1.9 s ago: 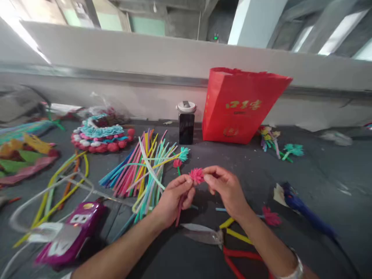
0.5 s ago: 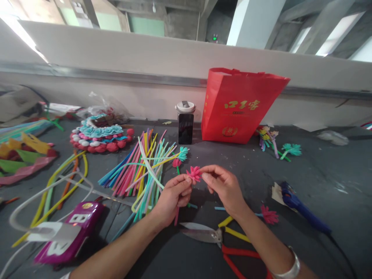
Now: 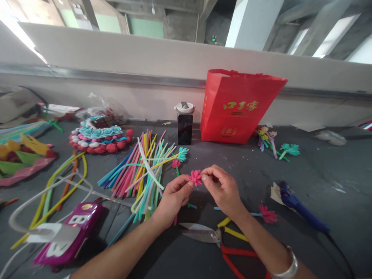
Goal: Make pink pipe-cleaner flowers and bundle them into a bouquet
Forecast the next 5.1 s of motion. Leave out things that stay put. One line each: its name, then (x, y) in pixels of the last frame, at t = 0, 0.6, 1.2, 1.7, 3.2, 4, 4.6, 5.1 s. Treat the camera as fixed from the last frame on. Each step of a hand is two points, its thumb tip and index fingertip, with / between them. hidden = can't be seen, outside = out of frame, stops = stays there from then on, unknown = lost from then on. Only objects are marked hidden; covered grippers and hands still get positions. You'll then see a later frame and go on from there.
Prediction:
left hand: (196, 182)/(194, 186) (194, 182)/(192, 187) (194, 186)/(192, 192) (189, 182)/(184, 187) (191, 182)/(187, 185) (194, 188)/(192, 192) (192, 183)/(192, 187) (190, 184)/(186, 188)
right hand: (203, 176)/(201, 181) (202, 178)/(198, 180) (204, 180)/(201, 186) (206, 175)/(203, 175) (203, 177)/(201, 176) (202, 180)/(202, 186) (205, 175)/(201, 172) (205, 177)/(202, 176)

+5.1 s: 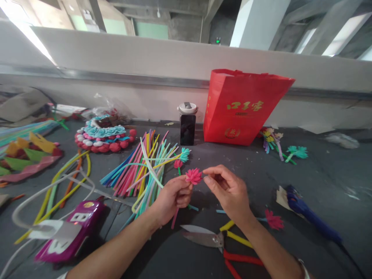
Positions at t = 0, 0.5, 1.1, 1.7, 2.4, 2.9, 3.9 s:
left hand: (192, 185)/(188, 189) (194, 186)/(190, 191) (194, 187)/(193, 192) (194, 182)/(192, 188) (199, 188)/(200, 190) (196, 183)/(195, 186) (199, 185)/(198, 188)
right hand: (208, 178)/(204, 177) (204, 179)/(201, 180) (205, 178)/(202, 183) (201, 180)/(198, 180) (205, 181)/(205, 189) (205, 180)/(204, 182) (204, 180)/(203, 186)

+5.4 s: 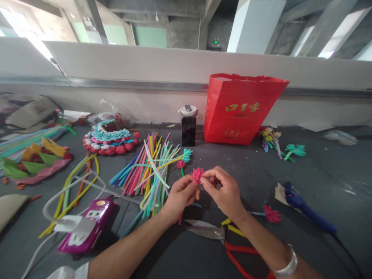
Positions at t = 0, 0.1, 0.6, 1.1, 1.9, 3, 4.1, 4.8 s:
left hand: (200, 181)/(200, 185) (200, 181)/(200, 184) (198, 183)/(198, 192) (199, 183)/(198, 187) stops

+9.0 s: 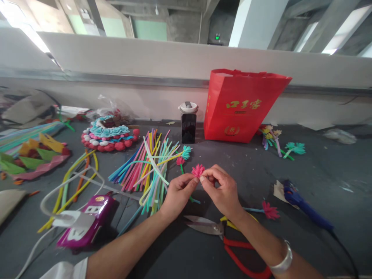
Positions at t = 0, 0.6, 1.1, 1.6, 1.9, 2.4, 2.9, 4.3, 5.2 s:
pink pipe-cleaner flower with pink stem: (198, 171) (192, 169) (193, 168) (193, 168) (189, 166) (191, 168) (192, 169) (198, 173) (193, 170)
left hand: (199, 179)/(200, 183) (195, 174)/(197, 179) (193, 173)/(197, 180) (195, 175)/(193, 179) (193, 173)/(189, 176) (193, 175)/(189, 175) (193, 176)/(188, 176) (197, 177)/(194, 182) (192, 176)/(191, 179)
right hand: (204, 177)/(203, 182) (207, 171)/(204, 175) (205, 174)/(203, 178) (205, 173)/(203, 174) (205, 173)/(203, 174) (201, 177)/(200, 178) (199, 179)/(202, 170) (197, 179)/(200, 169) (202, 178)/(205, 172)

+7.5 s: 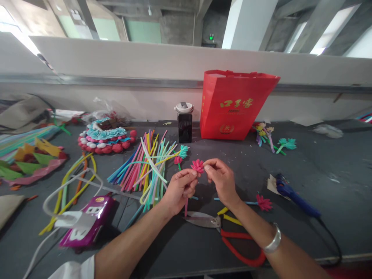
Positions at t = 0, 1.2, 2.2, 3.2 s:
pink pipe-cleaner flower with pink stem: (198, 167) (200, 169) (203, 173) (203, 172)
left hand: (198, 174)/(199, 177) (200, 174)/(198, 179) (204, 178)/(202, 183) (203, 177)/(200, 181)

